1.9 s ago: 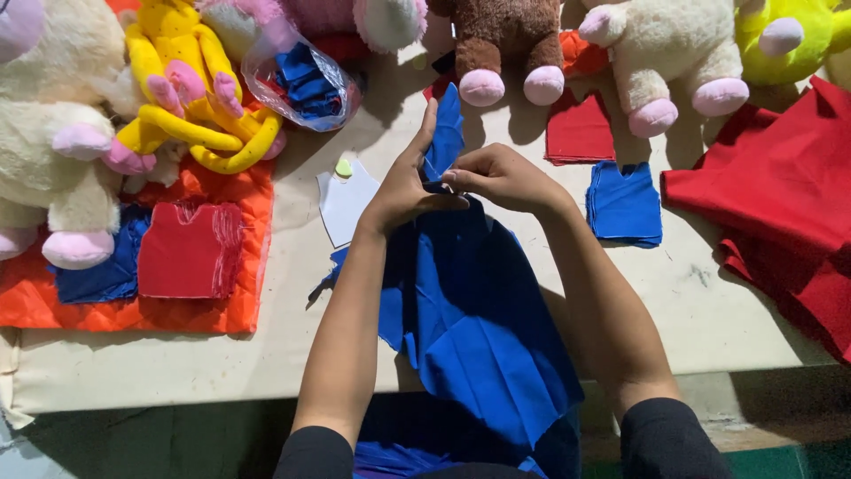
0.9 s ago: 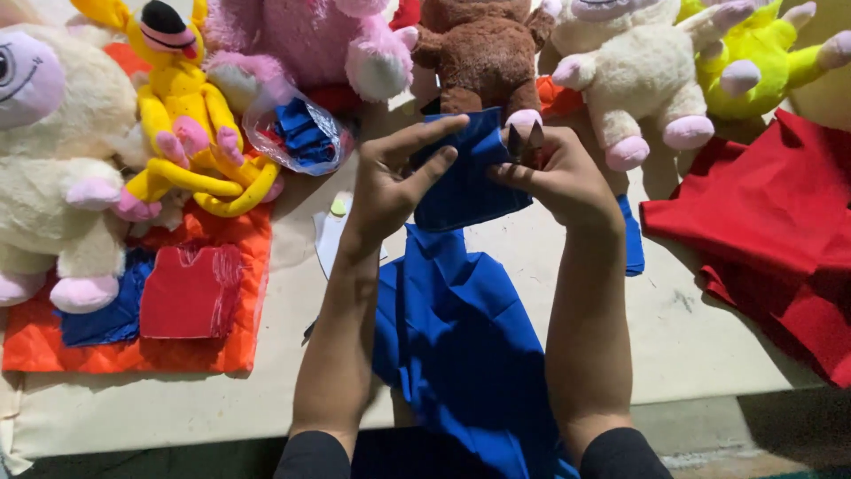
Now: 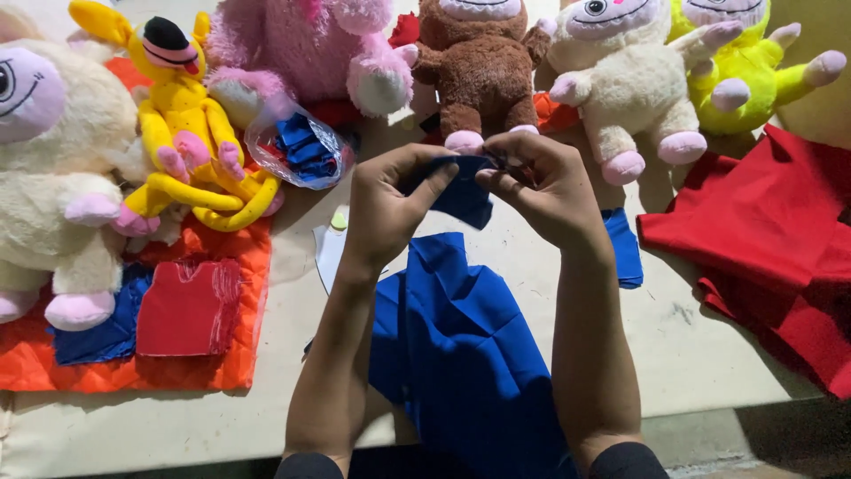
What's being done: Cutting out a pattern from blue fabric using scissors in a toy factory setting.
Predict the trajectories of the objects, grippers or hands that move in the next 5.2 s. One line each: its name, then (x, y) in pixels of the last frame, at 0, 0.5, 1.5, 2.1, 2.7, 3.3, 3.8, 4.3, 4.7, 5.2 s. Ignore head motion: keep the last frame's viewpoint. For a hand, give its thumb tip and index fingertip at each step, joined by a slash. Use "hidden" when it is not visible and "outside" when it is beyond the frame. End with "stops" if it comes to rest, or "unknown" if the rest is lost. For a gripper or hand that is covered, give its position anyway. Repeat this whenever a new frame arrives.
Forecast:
small blue fabric piece with chalk outline: (459, 189) (449, 205) (439, 151) (396, 136) (363, 125) (385, 122) (380, 121) (388, 122) (379, 117) (373, 117)
small dark scissors: (511, 165) (528, 147) (512, 144) (479, 141) (446, 160) stops
left hand: (459, 163)/(464, 153) (450, 185)/(450, 179) (444, 141)/(477, 148) (425, 140)/(421, 129) (400, 134)/(370, 117) (427, 143)/(372, 112) (425, 142)/(361, 109) (435, 147)/(366, 116) (429, 147)/(354, 120) (429, 145)/(358, 115)
right hand: (478, 174)/(477, 150) (488, 160)/(488, 158) (467, 149)/(470, 153) (455, 154)/(448, 159) (456, 154)/(435, 184) (459, 148)/(441, 182) stops

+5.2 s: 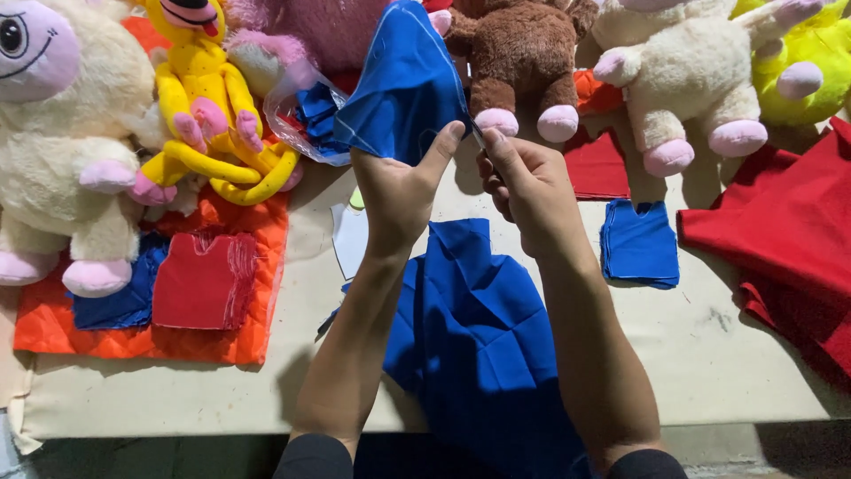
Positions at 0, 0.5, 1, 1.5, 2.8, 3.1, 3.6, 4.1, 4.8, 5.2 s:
left hand: (462, 124)/(386, 87) (463, 124)/(383, 87) (468, 134)/(393, 89) (466, 129)/(393, 92) (463, 127)/(391, 90) (465, 127)/(395, 91) (479, 123)/(399, 87) (455, 122)/(379, 88) (470, 127)/(390, 94) (470, 133)/(389, 95)
right hand: (491, 129)/(475, 167) (490, 127)/(469, 164) (493, 125)/(471, 159) (495, 123)/(471, 163) (488, 131)/(469, 162) (488, 130)/(467, 158) (488, 132)/(469, 163) (493, 131)/(470, 159) (497, 127)/(470, 147) (498, 127)/(472, 147)

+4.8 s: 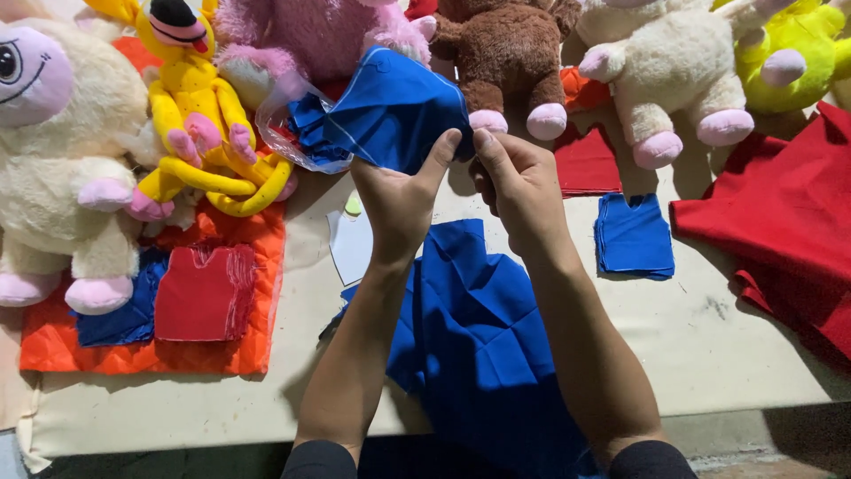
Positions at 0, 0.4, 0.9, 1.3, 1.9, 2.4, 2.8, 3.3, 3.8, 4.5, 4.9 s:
small blue fabric piece with chalk outline: (399, 112) (403, 108) (403, 108) (407, 111) (413, 117) (426, 124) (431, 124) (411, 120) (458, 131) (458, 161) (447, 164)
small dark scissors: (476, 150) (477, 151) (479, 152) (482, 153) (487, 152) (495, 153) (502, 154) (516, 134) (550, 111) (513, 139) (509, 136)
left hand: (457, 132)/(378, 104) (458, 138)/(377, 105) (461, 141)/(386, 103) (471, 142)/(398, 102) (480, 144)/(411, 108) (504, 150)/(441, 118) (500, 152)/(442, 114) (475, 139)/(402, 101) (516, 170)/(467, 105) (458, 172)/(462, 146) (472, 171)/(449, 135)
right hand: (484, 130)/(459, 151) (485, 130)/(460, 151) (486, 130)/(463, 150) (490, 129)/(464, 138) (498, 131)/(481, 124) (504, 127)/(499, 116) (512, 121)/(505, 113) (533, 111)/(499, 114) (511, 124)/(512, 117) (487, 163)/(488, 159) (479, 153)/(482, 156)

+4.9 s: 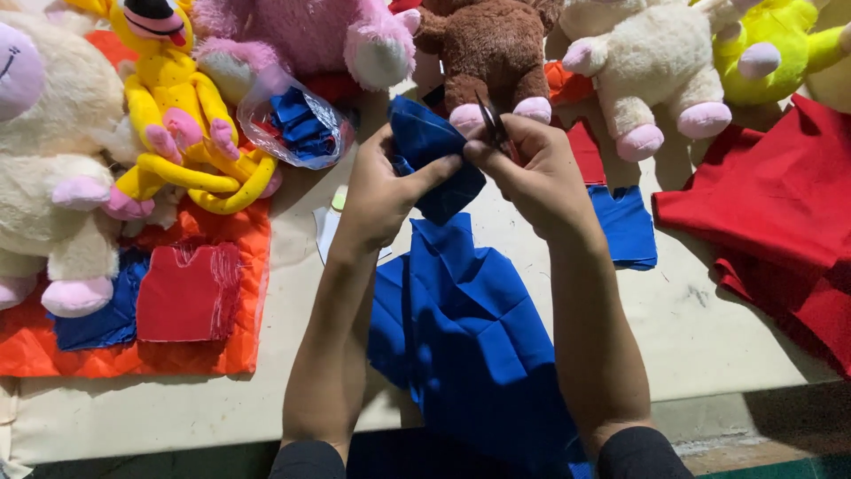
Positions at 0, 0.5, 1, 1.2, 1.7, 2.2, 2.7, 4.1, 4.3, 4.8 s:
small blue fabric piece with chalk outline: (433, 157) (406, 135) (417, 139) (414, 137) (410, 136) (412, 137) (413, 137) (461, 168) (461, 176) (433, 154)
small dark scissors: (495, 128) (481, 155) (470, 147) (466, 144) (462, 142) (461, 142) (461, 142) (524, 116) (513, 120) (490, 154)
left hand: (459, 163)/(435, 128) (440, 138)/(391, 98) (451, 139)/(393, 95) (451, 137)/(392, 94) (445, 146)/(393, 99) (443, 149)/(399, 107) (443, 152)/(399, 110) (463, 181)/(466, 117) (462, 157)/(465, 138) (452, 145)/(450, 114)
right hand: (464, 145)/(468, 149) (497, 133)/(478, 180) (476, 129)/(455, 163) (476, 127)/(452, 155) (471, 130)/(452, 166) (470, 130)/(451, 151) (469, 131)/(449, 150) (477, 131)/(483, 127) (477, 134)/(480, 135) (503, 141)/(485, 176)

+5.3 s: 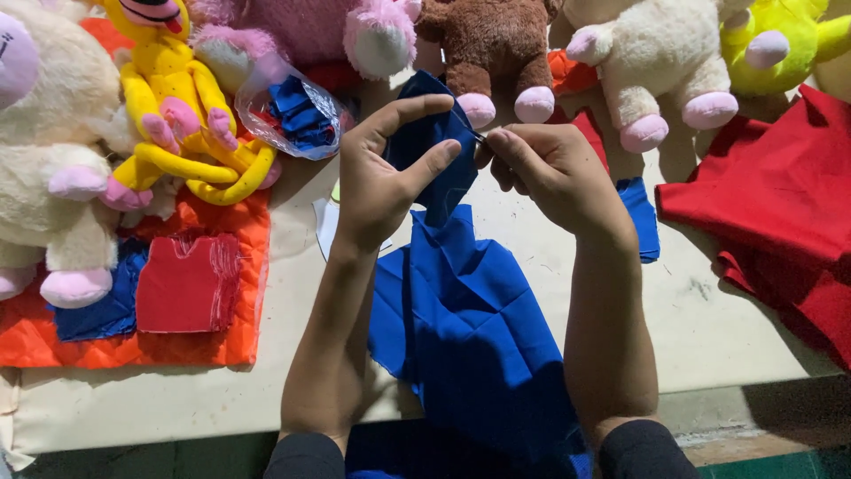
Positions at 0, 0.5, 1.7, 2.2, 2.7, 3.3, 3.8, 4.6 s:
small blue fabric piece with chalk outline: (433, 142) (427, 139) (421, 138) (422, 138) (429, 140) (433, 146) (434, 150) (442, 161)
left hand: (459, 138)/(448, 89) (456, 145)/(442, 93) (456, 149)/(438, 79) (454, 151)/(428, 71) (462, 156)/(441, 74) (470, 161)/(449, 76) (471, 167)/(445, 73) (480, 180)/(451, 72)
right hand: (487, 126)/(481, 174) (481, 130)/(467, 164) (475, 132)/(457, 154) (470, 128)/(461, 145) stops

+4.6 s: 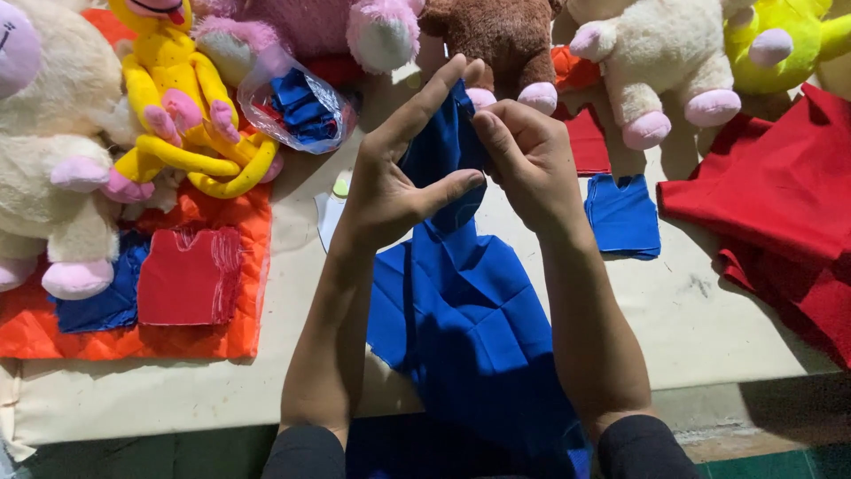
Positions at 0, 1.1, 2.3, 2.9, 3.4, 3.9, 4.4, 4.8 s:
small blue fabric piece with chalk outline: (447, 153) (460, 148) (486, 194) (474, 71) (450, 70) (385, 67) (412, 75) (412, 80)
small dark scissors: hidden hidden (532, 112) (558, 120) (504, 111) (440, 153) (452, 148) (447, 143)
left hand: (484, 173)/(457, 64) (495, 185)/(460, 54) (524, 216)/(504, 77) (442, 109)/(383, 30) (430, 108)/(423, 67) (393, 102)/(361, 66) (421, 114)/(385, 73) (427, 113)/(386, 72)
right hand: (479, 118)/(466, 138) (491, 116)/(465, 124) (492, 141)/(494, 139) (537, 95)/(545, 125) (460, 122)/(462, 121) (454, 129)/(415, 175) (465, 123)/(441, 160) (458, 124)/(439, 159)

